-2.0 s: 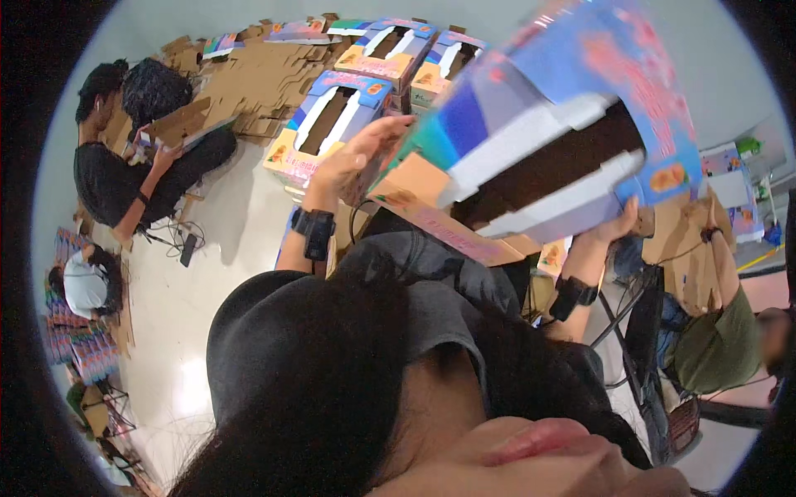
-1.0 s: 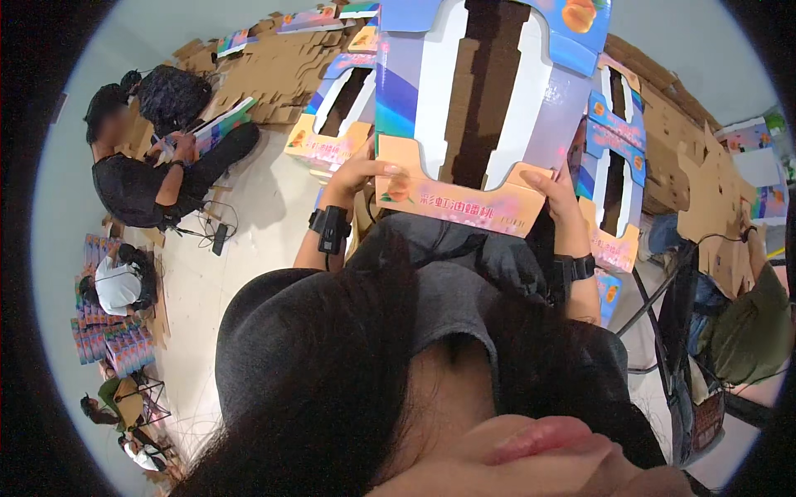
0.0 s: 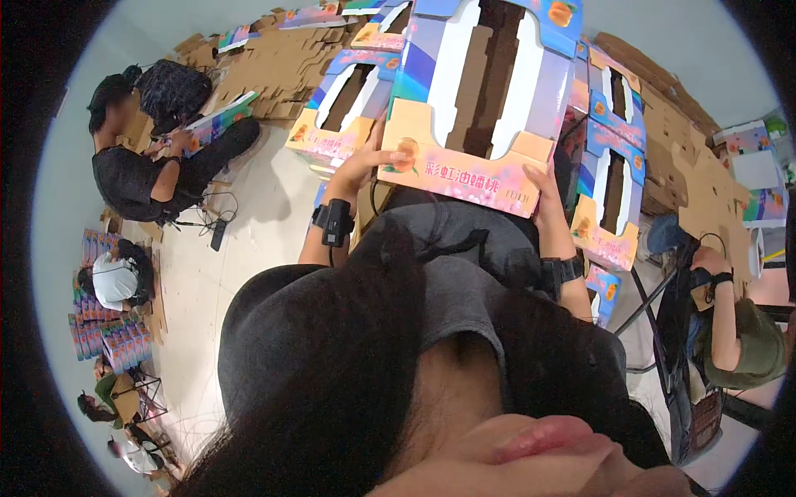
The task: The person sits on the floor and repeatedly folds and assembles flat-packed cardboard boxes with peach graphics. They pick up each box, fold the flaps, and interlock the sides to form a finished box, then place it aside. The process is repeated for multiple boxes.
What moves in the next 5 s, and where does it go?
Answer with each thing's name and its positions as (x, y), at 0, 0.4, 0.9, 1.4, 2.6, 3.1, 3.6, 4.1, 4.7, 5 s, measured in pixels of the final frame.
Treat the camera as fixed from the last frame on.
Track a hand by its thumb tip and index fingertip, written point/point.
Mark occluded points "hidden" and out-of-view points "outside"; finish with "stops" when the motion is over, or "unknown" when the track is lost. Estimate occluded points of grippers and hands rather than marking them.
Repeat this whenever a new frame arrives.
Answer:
peach-print cardboard box: (483, 93) (474, 88) (502, 72) (437, 119) (502, 139) (497, 143) (488, 140) (489, 137) (495, 136) (488, 135)
left hand: (401, 149)/(398, 117) (400, 137)/(402, 129) (426, 142)/(411, 108) (293, 111)/(270, 79) (365, 143)/(355, 82) (448, 153)/(453, 70) (508, 121)/(470, 59) (512, 123)/(466, 64) (517, 124)/(471, 55) (510, 102)/(468, 53)
right hand: (526, 167)/(538, 142) (529, 147)/(529, 137) (594, 160)/(592, 132) (581, 209)/(576, 109) (623, 225)/(620, 203) (576, 206)/(647, 136) (519, 167)/(563, 69) (518, 149)/(558, 54) (521, 144)/(557, 73) (514, 142)/(552, 74)

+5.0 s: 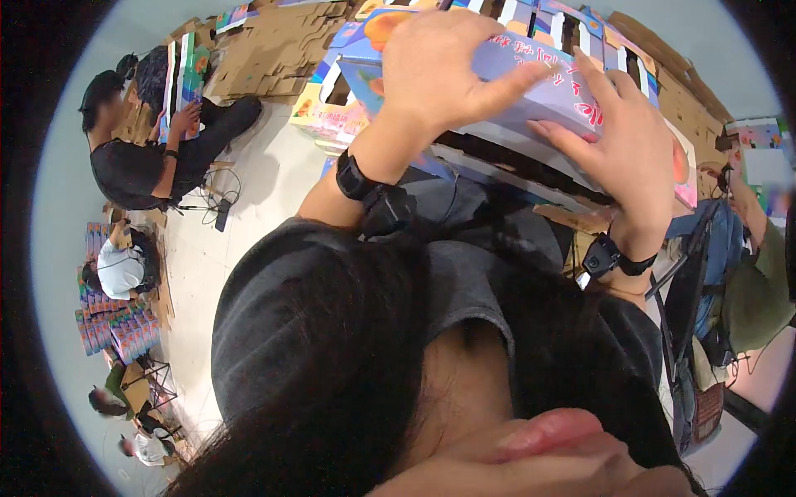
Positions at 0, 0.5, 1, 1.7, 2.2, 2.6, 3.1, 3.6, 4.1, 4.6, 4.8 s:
peach-print cardboard box: (516, 114) (527, 104) (522, 104) (521, 102) (505, 103) (512, 114) (506, 113) (518, 111) (514, 105) (522, 94) (530, 94)
left hand: (544, 81)/(495, 25) (557, 68)/(541, 33) (567, 69)/(514, 28) (547, 23)/(494, 8) (538, 40)/(481, 20) (512, 20)/(472, 6) outside (384, 32)/(378, 49) (369, 90)/(380, 98) (394, 80)/(400, 74) (455, 103)/(413, 87)
right hand: (544, 124)/(584, 54) (551, 120)/(591, 53) (552, 104)/(585, 50) (553, 85)/(589, 45) (545, 89)/(585, 40) (654, 164)/(720, 127) (631, 171)/(635, 144) (634, 167)/(626, 153) (630, 153)/(620, 142) (621, 150)/(610, 139) (619, 152)/(608, 138)

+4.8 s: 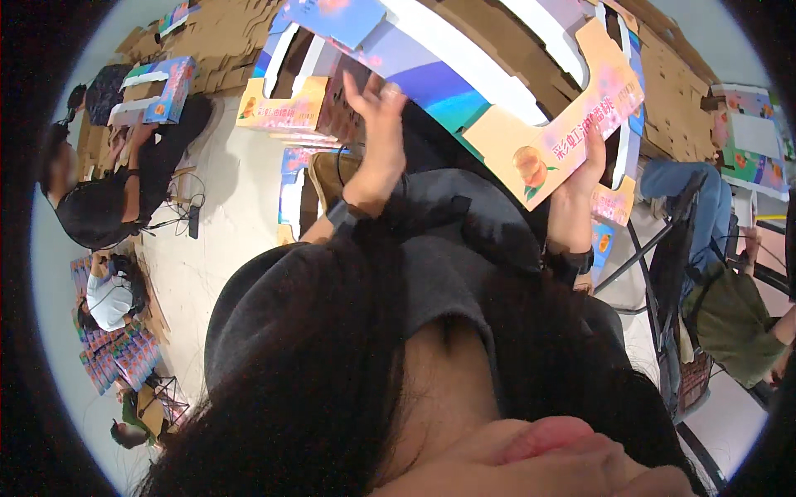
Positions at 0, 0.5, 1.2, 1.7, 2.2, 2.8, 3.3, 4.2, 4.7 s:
peach-print cardboard box: (485, 62) (510, 62) (384, 71) (355, 99) (384, 103) (596, 118) (632, 152) (610, 146) (604, 145)
left hand: (394, 86)/(350, 72) (499, 143)/(420, 88) (263, 133)/(283, 89) (236, 156)/(255, 117) (256, 149)/(280, 103) (542, 87)/(538, 67) (613, 195)/(576, 153) (591, 179)/(576, 171) (598, 173)/(592, 185)
right hand: (593, 123)/(579, 107) (590, 128)/(574, 112) (586, 119)/(534, 82) (487, 163)/(474, 96) (500, 172)/(495, 107) (656, 212)/(638, 189) (666, 230)/(651, 217) (637, 192)/(626, 192) (614, 183)/(615, 191)

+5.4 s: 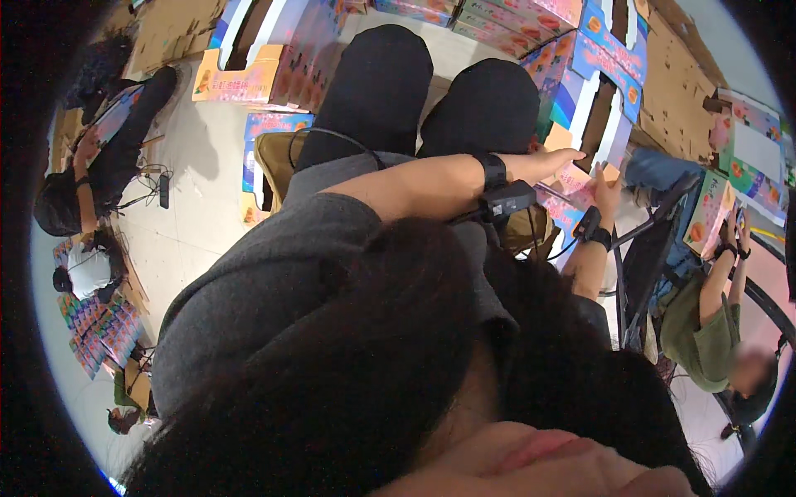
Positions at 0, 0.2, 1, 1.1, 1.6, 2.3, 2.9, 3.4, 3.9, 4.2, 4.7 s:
peach-print cardboard box: (557, 234) (557, 234) (557, 234) (557, 234) (557, 234) (546, 252) (562, 246) (567, 246) (575, 246) (601, 292) (736, 204)
left hand: (583, 153)/(575, 169) (581, 158)/(580, 180) (578, 167)/(557, 154) (566, 168)/(539, 129) (547, 170)/(537, 120) (543, 181)/(538, 132) (540, 178)/(534, 140) (555, 179)/(562, 166) (560, 180)/(561, 174) (564, 183)/(566, 169) (572, 255)/(585, 132)
right hand: (598, 164)/(605, 171) (597, 165)/(603, 170) (608, 165)/(618, 174) (632, 188)/(628, 190) (557, 265)/(549, 267) (531, 270)/(557, 272) (547, 269)/(570, 280) (550, 225)/(578, 216) (571, 258)/(602, 240) (610, 304)/(649, 295) unknown

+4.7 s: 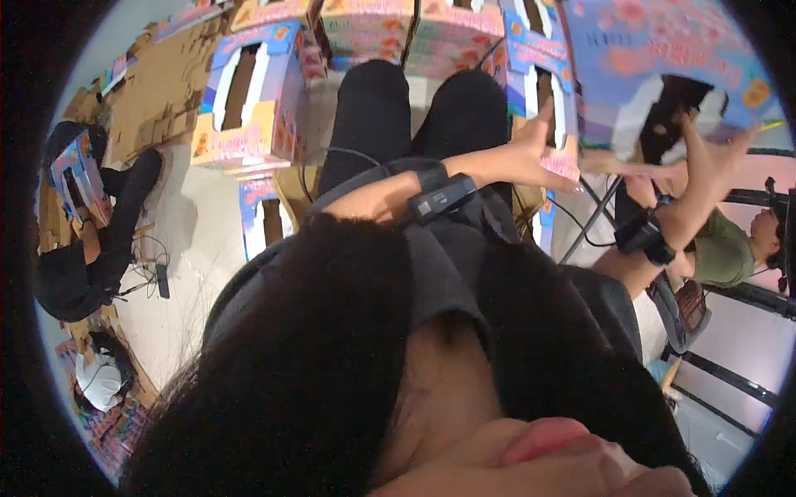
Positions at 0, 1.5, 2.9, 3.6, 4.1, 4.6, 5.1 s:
peach-print cardboard box: (665, 93) (183, 232) (234, 266) (272, 244) stops
left hand: (571, 191)/(542, 103) (184, 329)/(158, 300) (264, 328)/(272, 315) (281, 294)/(295, 284) (287, 265)/(258, 279) (317, 249)/(285, 238) (316, 247)/(278, 238)
right hand: (683, 111)/(752, 125) (213, 132)/(209, 119) (252, 206)/(269, 198) (309, 168)/(299, 179) (312, 160)/(302, 172) (321, 146)/(311, 159) (325, 146)/(314, 160)

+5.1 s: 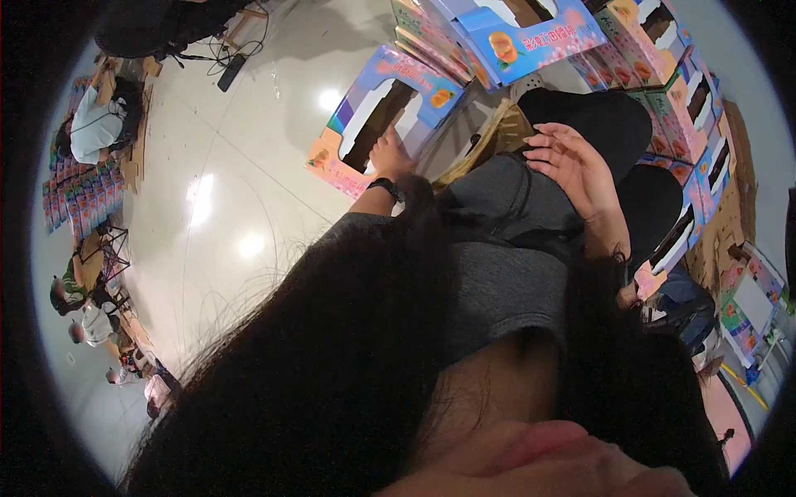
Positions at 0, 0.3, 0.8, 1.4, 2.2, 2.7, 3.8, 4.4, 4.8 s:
peach-print cardboard box: (522, 25) (522, 25) (522, 25) (522, 25) outside outside (689, 178) (700, 223) (703, 244)
left hand: (414, 161)/(388, 124) (413, 164)/(392, 124) (412, 166)/(395, 122) (415, 133)/(397, 101) (488, 43)/(483, 59) (467, 31)/(472, 24) (601, 112)/(602, 45) (601, 171)/(635, 89) (608, 176)/(659, 91)
right hand: (566, 133)/(539, 127) (558, 135)/(534, 130) (556, 135)/(532, 130) (582, 120)/(562, 115) (607, 137)/(600, 128) (603, 136)/(599, 125) (636, 213)/(645, 178) (712, 274)/(720, 243) (700, 301)/(715, 269)

